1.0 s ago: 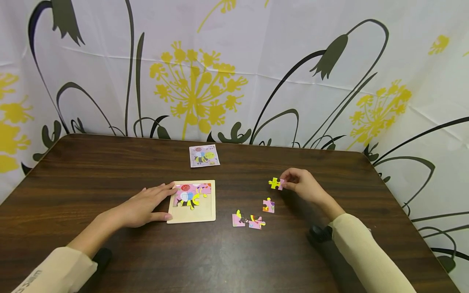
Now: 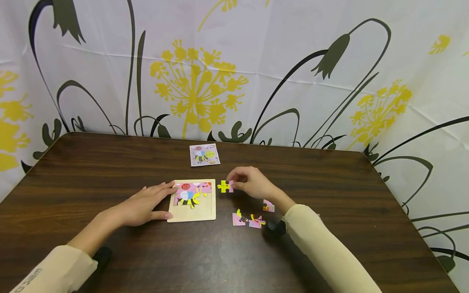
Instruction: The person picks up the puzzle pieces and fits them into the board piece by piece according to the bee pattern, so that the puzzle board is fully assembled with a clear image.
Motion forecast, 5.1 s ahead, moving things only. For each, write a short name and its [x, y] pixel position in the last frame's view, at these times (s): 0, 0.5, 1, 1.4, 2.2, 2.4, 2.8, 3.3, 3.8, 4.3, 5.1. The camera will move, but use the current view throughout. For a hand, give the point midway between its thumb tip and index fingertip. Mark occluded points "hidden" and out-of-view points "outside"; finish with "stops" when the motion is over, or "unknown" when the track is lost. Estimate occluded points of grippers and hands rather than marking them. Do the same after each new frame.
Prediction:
yellow and pink bee-face puzzle piece: [226, 186] [205, 196] stops
right hand: [222, 183] [201, 191] [200, 192] [199, 193] [198, 196] [198, 197] [197, 198] [197, 198] [198, 199] [214, 204] [233, 219]

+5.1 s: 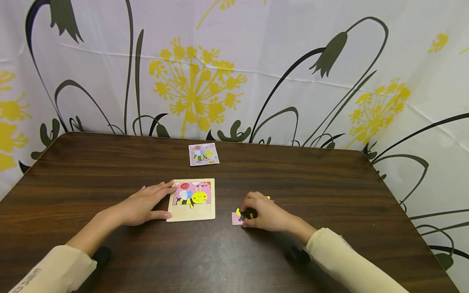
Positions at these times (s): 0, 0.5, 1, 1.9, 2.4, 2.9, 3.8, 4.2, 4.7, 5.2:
pink corner puzzle piece with bee tail: [238, 218] [238, 218] [238, 218] [224, 209] [201, 209] [186, 209] [178, 209] stops
right hand: [233, 218] [232, 218] [232, 218] [219, 209] [198, 208] [183, 209] [175, 210] [174, 210] [175, 215] [175, 214]

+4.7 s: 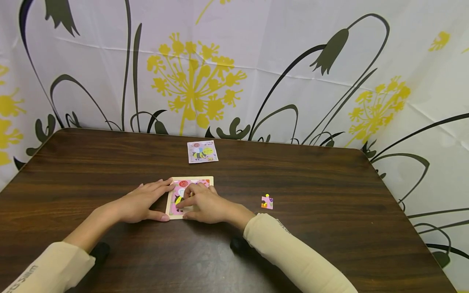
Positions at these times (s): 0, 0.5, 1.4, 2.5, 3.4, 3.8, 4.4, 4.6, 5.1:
pink edge puzzle piece with bee legs: hidden hidden [254, 219] [254, 219] [254, 218] [253, 217] [242, 207] [234, 206] [211, 204]
right hand: [173, 213] [173, 212] [223, 204] [247, 220] [248, 219] [247, 217] [237, 207] [229, 205] [206, 202]

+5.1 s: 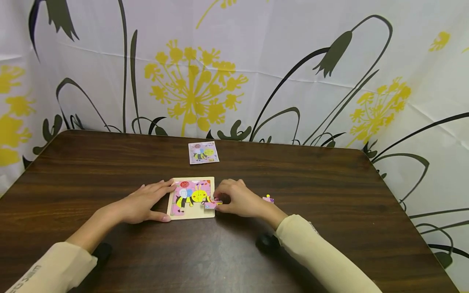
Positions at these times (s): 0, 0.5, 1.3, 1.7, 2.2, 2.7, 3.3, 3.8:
pink edge puzzle piece with bee legs: [211, 204] [194, 207] [191, 211] stops
right hand: [206, 203] [191, 206] [187, 210] [187, 211] [188, 218] [187, 220] [193, 214] [219, 200]

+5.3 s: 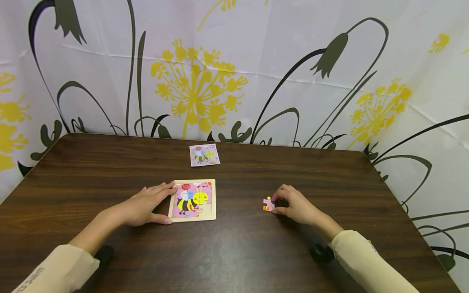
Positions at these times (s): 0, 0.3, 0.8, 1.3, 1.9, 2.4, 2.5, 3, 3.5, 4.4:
pink corner puzzle piece with orange patch: [269, 205] [269, 205] [269, 205] [265, 203] [244, 202] [219, 205] [215, 206] [204, 210] stops
right hand: [262, 206] [262, 206] [263, 206] [259, 204] [240, 202] [215, 206] [211, 206] [202, 209] [201, 210] [199, 215]

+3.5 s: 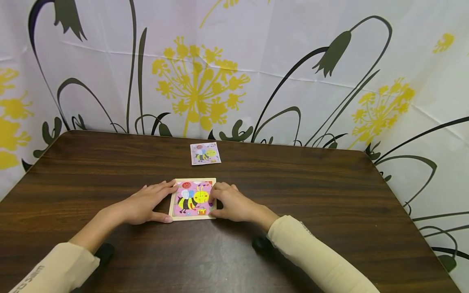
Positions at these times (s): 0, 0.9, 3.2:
right hand: [202, 209] [200, 214] [204, 220]

